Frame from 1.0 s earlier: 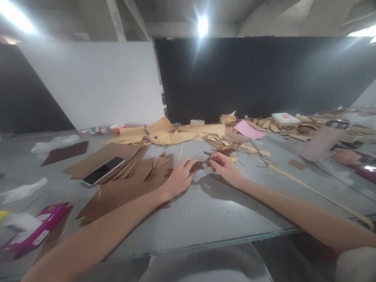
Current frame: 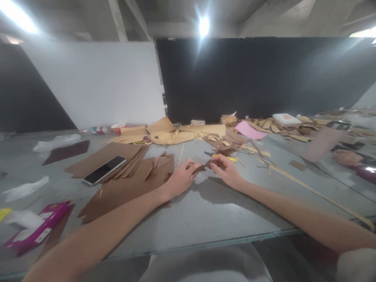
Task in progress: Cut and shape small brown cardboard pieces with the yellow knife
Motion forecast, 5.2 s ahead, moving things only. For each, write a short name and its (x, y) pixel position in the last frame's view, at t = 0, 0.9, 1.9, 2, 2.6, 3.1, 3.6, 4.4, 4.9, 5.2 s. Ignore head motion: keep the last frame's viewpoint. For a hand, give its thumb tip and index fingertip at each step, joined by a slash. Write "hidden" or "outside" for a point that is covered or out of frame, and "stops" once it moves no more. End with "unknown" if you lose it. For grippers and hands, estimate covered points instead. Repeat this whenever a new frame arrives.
left hand: (197, 173)/(203, 167) (197, 174)/(203, 165) (197, 173)/(201, 160) (197, 173)/(201, 160) (197, 173)/(201, 162) (197, 173)/(202, 162) (198, 173)/(204, 162) stops
right hand: (211, 164)/(211, 165) (207, 168)/(205, 165) (207, 169)/(205, 169) (207, 170)/(204, 170) (207, 171)/(204, 171) (207, 168)/(206, 167) (206, 166)/(205, 171) (205, 168)/(204, 170) stops

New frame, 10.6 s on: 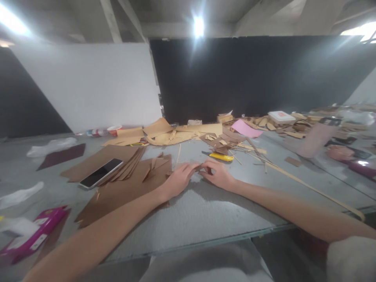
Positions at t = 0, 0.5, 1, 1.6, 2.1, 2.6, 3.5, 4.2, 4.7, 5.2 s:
curved folded brown cardboard piece: (198, 168) (197, 165) (198, 166) (198, 167) (197, 166) (199, 166) (197, 165) (179, 154) (175, 152) (178, 153)
small brown cardboard piece: hidden hidden hidden hidden hidden hidden hidden (177, 188) (178, 185) (191, 173)
left hand: (194, 172)/(200, 166) (196, 171)/(201, 162) (196, 173)/(201, 162) (196, 173)/(201, 163) (195, 172)/(200, 162) (195, 172)/(202, 164) (193, 170)/(198, 161) (183, 157)/(180, 153) (175, 151)/(171, 150) (182, 165)/(189, 163)
right hand: (199, 172)/(200, 172) (201, 168)/(200, 167) (203, 169)/(201, 170) (203, 168)/(201, 169) (202, 166)/(203, 169) (202, 168)/(204, 173) (202, 169)/(200, 168) (196, 200)/(180, 187) (196, 200)/(183, 188) unknown

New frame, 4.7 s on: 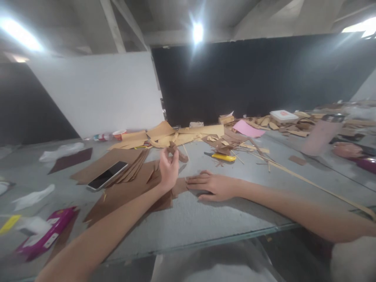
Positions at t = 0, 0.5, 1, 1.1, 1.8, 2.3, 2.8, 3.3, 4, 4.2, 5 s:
small brown cardboard piece: (181, 186) (194, 174) (203, 165) (202, 166) (200, 178) (206, 190) (204, 191) (202, 182) (200, 171) stops
left hand: (178, 152)/(173, 152) (185, 166)/(192, 164) (185, 169)/(191, 167) (187, 169)/(194, 169) (194, 173)/(203, 165) (194, 172)/(201, 168) (193, 172)/(200, 169) (193, 172)/(200, 169) (197, 171)/(201, 167) stops

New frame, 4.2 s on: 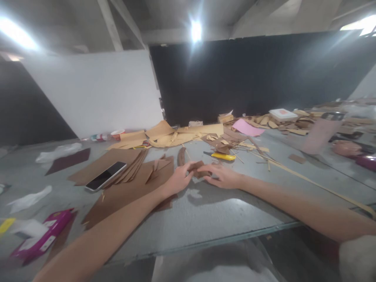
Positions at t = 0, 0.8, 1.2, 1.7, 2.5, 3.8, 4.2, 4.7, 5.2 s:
left hand: (196, 170)/(200, 164) (196, 170)/(199, 165) (195, 169)/(199, 167) (194, 168)/(198, 167) (203, 179)/(202, 173) (201, 177)/(200, 178) (201, 177)/(201, 179) (200, 174)/(198, 181) (200, 175)/(198, 181)
right hand: (206, 179)/(198, 171) (207, 176)/(198, 175) (205, 177)/(199, 177) (204, 179)/(199, 179) (204, 171)/(201, 164) (202, 170)/(201, 168) stops

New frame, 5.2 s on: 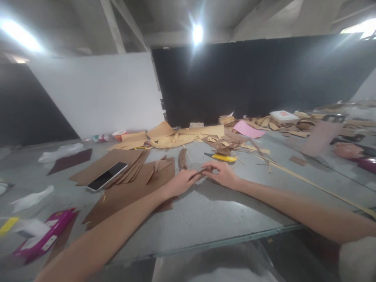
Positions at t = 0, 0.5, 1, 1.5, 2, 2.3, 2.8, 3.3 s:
right hand: (203, 172)/(201, 169) (203, 171)/(208, 177) (204, 168)/(210, 175) (202, 178)/(208, 180) (202, 177)/(206, 183) (203, 174)/(207, 181) (205, 169)/(208, 178) (205, 167)/(212, 173)

